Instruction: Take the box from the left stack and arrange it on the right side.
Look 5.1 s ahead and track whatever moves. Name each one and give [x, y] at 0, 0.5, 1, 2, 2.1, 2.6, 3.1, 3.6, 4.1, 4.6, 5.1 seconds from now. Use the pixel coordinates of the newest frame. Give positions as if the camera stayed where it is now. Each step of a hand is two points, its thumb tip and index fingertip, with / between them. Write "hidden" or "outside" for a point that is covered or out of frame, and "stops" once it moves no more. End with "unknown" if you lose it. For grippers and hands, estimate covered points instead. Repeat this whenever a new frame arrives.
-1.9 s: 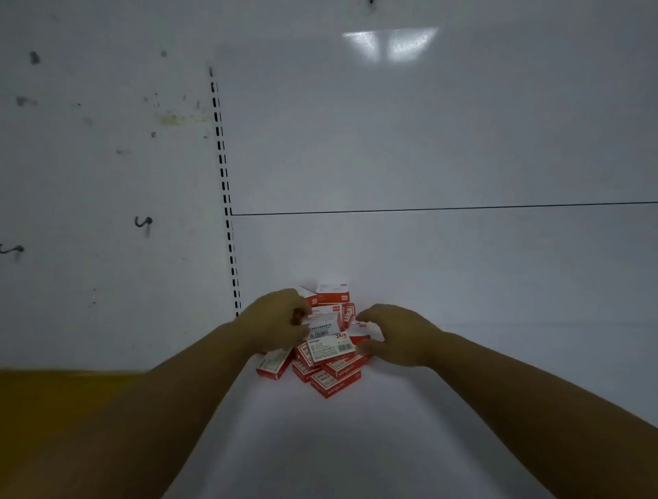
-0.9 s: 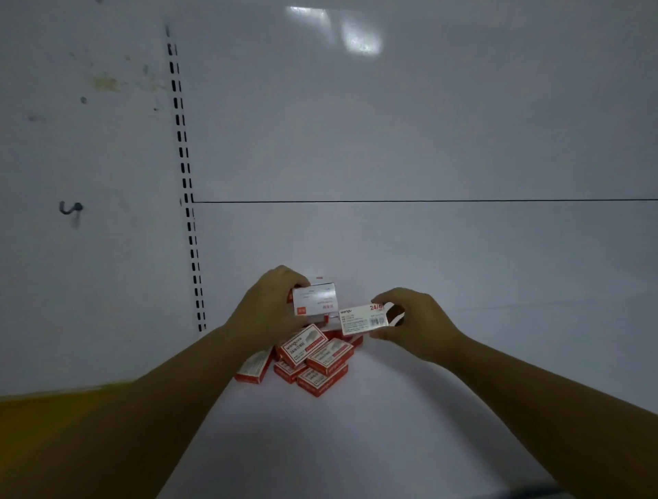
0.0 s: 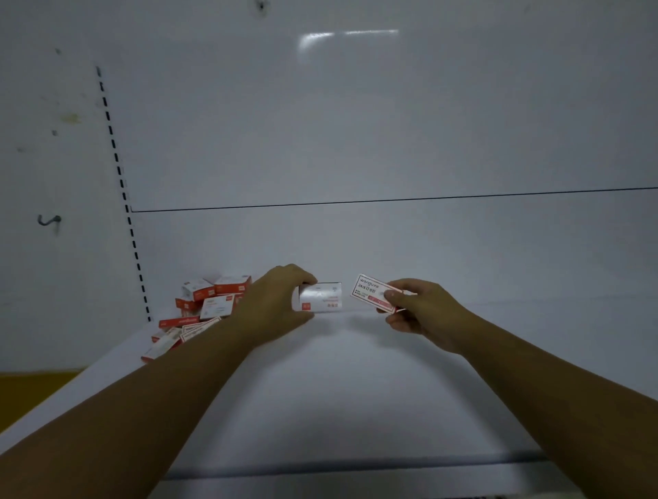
thick white and orange box: [321, 297] [338, 297] [339, 303] [345, 324] [344, 319] [342, 311] stops
flat red and white staple box: [376, 293] [397, 289] [390, 282] [419, 282] [420, 283] [448, 285] [552, 282] [617, 292] [576, 301] [581, 301] [590, 299]
left hand: [315, 314]/[314, 284] [338, 314]/[329, 281] [345, 317]/[333, 290] [344, 328]/[343, 307] [342, 322]/[338, 303] [344, 310]/[337, 299] [472, 299]/[468, 274] [577, 281]/[570, 259] [559, 291]/[554, 271] [514, 321]/[497, 295] [334, 367]/[312, 334]
right hand: [384, 292]/[378, 291] [405, 295]/[403, 279] [397, 298]/[396, 276] [428, 295]/[425, 271] [430, 294]/[427, 272] [456, 296]/[454, 274] [572, 293]/[571, 271] [649, 301]/[636, 284] [602, 300]/[602, 301] [593, 303]/[592, 295] [388, 356]/[375, 319]

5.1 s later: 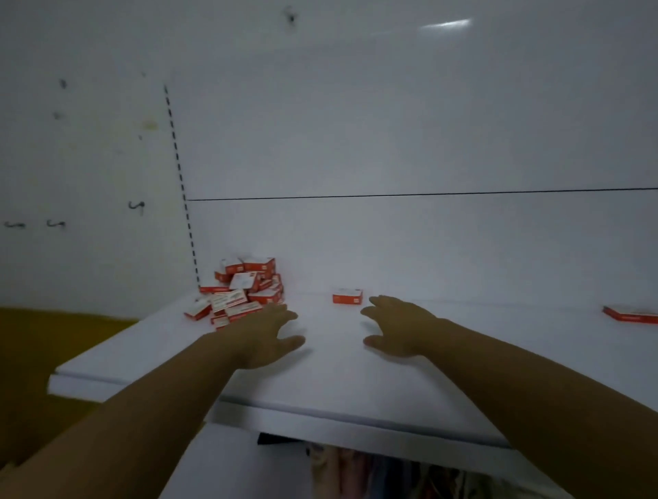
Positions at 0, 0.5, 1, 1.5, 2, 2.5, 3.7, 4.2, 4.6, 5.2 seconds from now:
flat red and white staple box: [228, 299] [228, 299] [226, 300] [229, 296] [359, 287] [485, 286] [646, 333] [652, 332] hidden hidden
flat red and white staple box: [244, 310] [244, 310] [244, 312] [263, 304] [422, 294] [547, 292] outside outside stops
left hand: [305, 336]/[298, 309] [212, 314]/[216, 297] [222, 312]/[226, 300] [223, 306]/[229, 287] [349, 301]/[349, 279] [478, 299]/[474, 276] [644, 337]/[626, 320] [653, 337]/[625, 316] [511, 299]/[486, 274] [252, 354]/[242, 325]
right hand: [361, 336]/[360, 304] [264, 316]/[262, 297] [247, 314]/[245, 303] [266, 315]/[273, 295] [430, 306]/[437, 279] [556, 302]/[561, 278] outside outside [570, 302]/[561, 277] [329, 350]/[325, 315]

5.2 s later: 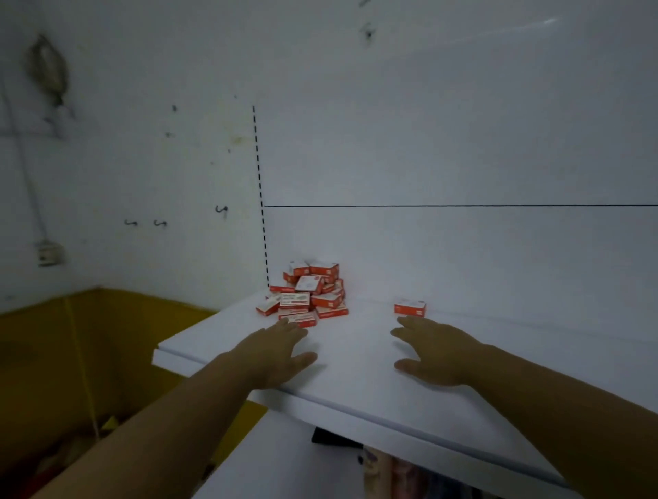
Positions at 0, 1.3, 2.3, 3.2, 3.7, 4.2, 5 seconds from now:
flat red and white staple box: [294, 300] [294, 300] [421, 295] outside outside outside hidden
flat red and white staple box: [299, 320] [301, 323] [509, 306] outside outside outside hidden
left hand: [318, 353]/[309, 325] [291, 307]/[295, 295] [412, 307]/[411, 283] outside outside outside [330, 342]/[320, 318]
right hand: [392, 359]/[388, 324] [301, 328]/[304, 314] [516, 326]/[527, 293] outside outside outside [397, 354]/[388, 317]

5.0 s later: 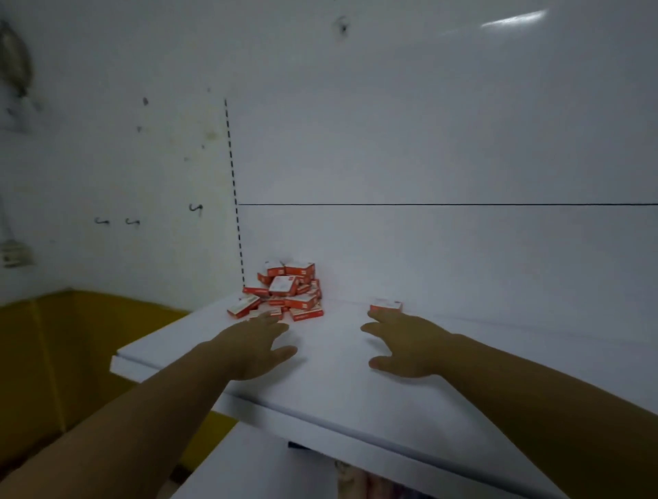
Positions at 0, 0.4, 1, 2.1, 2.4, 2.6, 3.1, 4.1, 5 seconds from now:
thick white and orange box: [284, 285] [284, 285] [284, 286] [344, 281] [375, 293] [377, 319] stops
thick white and orange box: [301, 300] [301, 300] [300, 301] [391, 282] [441, 293] [438, 313] [425, 315] stops
thick white and orange box: [275, 268] [275, 268] [275, 268] [275, 268] [275, 268] [275, 268] [275, 268] [277, 267] [340, 273]
thick white and orange box: [299, 269] [299, 269] [299, 269] [299, 269] [299, 269] [299, 269] [299, 269] [299, 271] [380, 274]
left hand: [297, 347]/[289, 321] [250, 329]/[252, 310] [280, 291]/[283, 268] [341, 290]/[344, 267] [374, 304]/[377, 279] [375, 328]/[381, 306] [357, 306]/[358, 290] [279, 271]/[273, 259] [330, 285]/[320, 268]
right hand: [366, 359]/[358, 319] [307, 327]/[310, 303] [295, 308]/[303, 299] [388, 293]/[401, 267] [439, 304]/[450, 280] [434, 320]/[442, 310] [419, 303]/[439, 299] [296, 276]/[310, 259] [381, 287]/[392, 257]

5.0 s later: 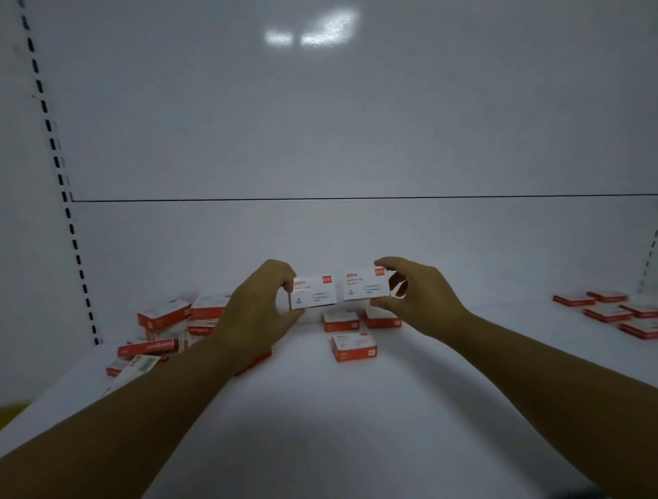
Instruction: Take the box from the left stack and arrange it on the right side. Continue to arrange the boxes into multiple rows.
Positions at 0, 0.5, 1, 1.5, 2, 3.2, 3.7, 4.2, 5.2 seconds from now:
thick white and orange box: [314, 291] [382, 346] [380, 368] stops
thick white and orange box: [366, 283] [424, 307] [408, 338] stops
flat red and white staple box: [187, 383] [187, 383] [187, 383] [187, 380] [186, 376] [632, 304] outside outside outside
flat red and white staple box: [244, 353] [244, 353] [244, 353] [241, 357] [247, 360] outside outside outside outside
left hand: [306, 310]/[294, 290] [378, 362]/[358, 344] [348, 380]/[336, 352] [190, 394]/[187, 372] [192, 385]/[191, 357] [595, 318]/[591, 293] [638, 314]/[628, 291] outside [587, 382]/[524, 332]
right hand: [370, 299]/[373, 261] [427, 324]/[433, 295] [405, 308]/[412, 294] [241, 362]/[234, 352] [258, 367]/[257, 347] outside/[654, 292] outside outside [644, 392]/[586, 332]

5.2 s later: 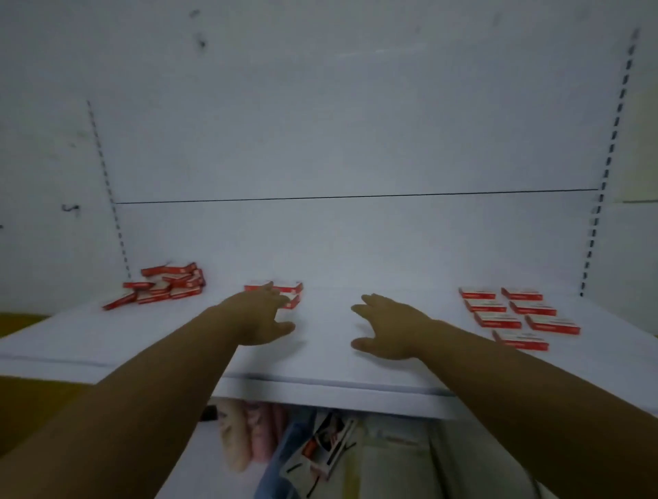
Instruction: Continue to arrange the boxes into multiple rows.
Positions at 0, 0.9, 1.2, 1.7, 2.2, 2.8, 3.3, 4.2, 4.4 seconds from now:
flat red and white staple box: [119, 300] [119, 300] [119, 300] [116, 298] [113, 299] [114, 301] [123, 291] [317, 297] [372, 298]
flat red and white staple box: [177, 277] [177, 277] [177, 277] [178, 279] [176, 282] [168, 294] [174, 288] [393, 308] [454, 310]
left hand: [296, 322]/[293, 291] [124, 314]/[122, 297] [106, 311]/[104, 292] [117, 307]/[121, 292] [112, 297]/[120, 290] [111, 308]/[119, 293] [116, 300]/[123, 279] [311, 312]/[289, 301] [362, 314]/[342, 302]
right hand: [350, 339]/[351, 299] [162, 320]/[166, 295] [161, 302]/[172, 286] [165, 279]/[179, 276] [169, 287]/[179, 281] [160, 300]/[169, 288] [165, 294]/[177, 276] [391, 326]/[405, 290] [455, 328]/[468, 291]

